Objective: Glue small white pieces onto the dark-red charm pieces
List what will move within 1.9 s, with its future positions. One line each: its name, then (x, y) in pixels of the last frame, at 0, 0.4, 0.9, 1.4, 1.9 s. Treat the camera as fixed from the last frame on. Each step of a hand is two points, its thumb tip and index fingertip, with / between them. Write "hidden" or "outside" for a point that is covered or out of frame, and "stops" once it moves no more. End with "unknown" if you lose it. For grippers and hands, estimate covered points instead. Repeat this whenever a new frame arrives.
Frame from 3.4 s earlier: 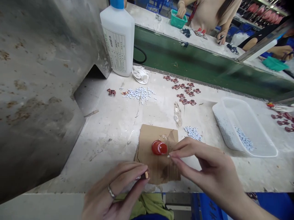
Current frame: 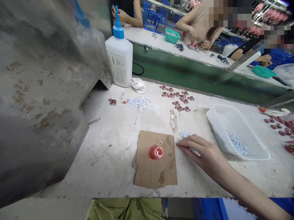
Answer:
dark-red charm: hidden hidden (128, 173) (135, 175) (147, 178)
small white piece: hidden (177, 144) (167, 152) (162, 153) (158, 171)
right hand: (183, 147)/(178, 148) (183, 146)/(179, 146) (172, 152)/(170, 155) (169, 154)/(163, 156) (164, 170)/(159, 173)

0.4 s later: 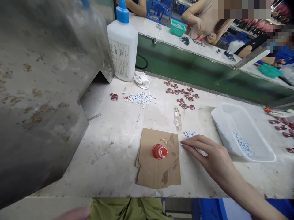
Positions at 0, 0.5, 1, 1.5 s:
dark-red charm: hidden (131, 173) (138, 176) (151, 179)
small white piece: (181, 142) (172, 151) (166, 152) (164, 173)
right hand: (188, 145)/(183, 145) (177, 152)/(176, 155) (175, 154)/(168, 155) (170, 172)/(165, 175)

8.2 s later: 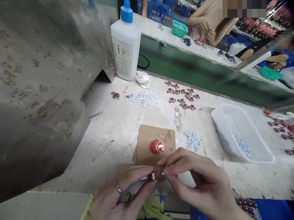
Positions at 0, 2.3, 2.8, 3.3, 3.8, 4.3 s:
dark-red charm: hidden hidden hidden (131, 175) (148, 173) (158, 174)
small white piece: hidden hidden (187, 151) (163, 147) (167, 155) (162, 172)
right hand: (168, 173)/(167, 181) (195, 149)/(190, 149) (193, 154)/(189, 155) (170, 149)/(164, 149) (172, 156)/(168, 159) (166, 172)/(162, 176)

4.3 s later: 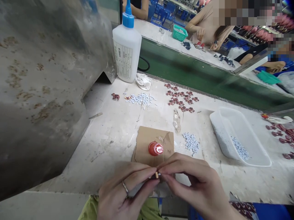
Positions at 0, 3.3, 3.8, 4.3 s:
right hand: (164, 174)/(159, 178) (196, 172)/(190, 167) (199, 165)/(184, 161) (188, 158)/(184, 158)

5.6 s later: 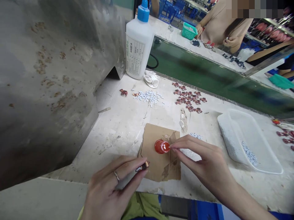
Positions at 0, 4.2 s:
left hand: (142, 169)/(148, 162) (138, 173)/(145, 165)

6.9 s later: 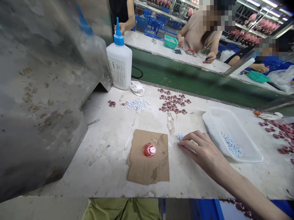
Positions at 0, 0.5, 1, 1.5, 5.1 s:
dark-red charm: hidden hidden (132, 174) (136, 169) (157, 101)
small white piece: hidden (178, 145) (159, 151) (154, 149) hidden
right hand: (183, 145)/(179, 146) (182, 145)/(180, 147) (164, 153)/(160, 153) (160, 150)/(154, 150) (179, 152)/(177, 154)

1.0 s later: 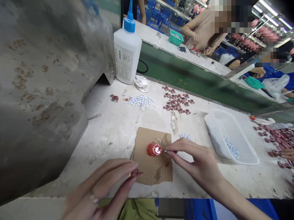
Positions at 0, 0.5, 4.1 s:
dark-red charm: (135, 174) (138, 168) (162, 99)
left hand: (129, 179)/(133, 171) (135, 171)/(141, 165) unknown
right hand: (171, 153)/(167, 153) (166, 151)/(161, 151) (183, 153)/(181, 154)

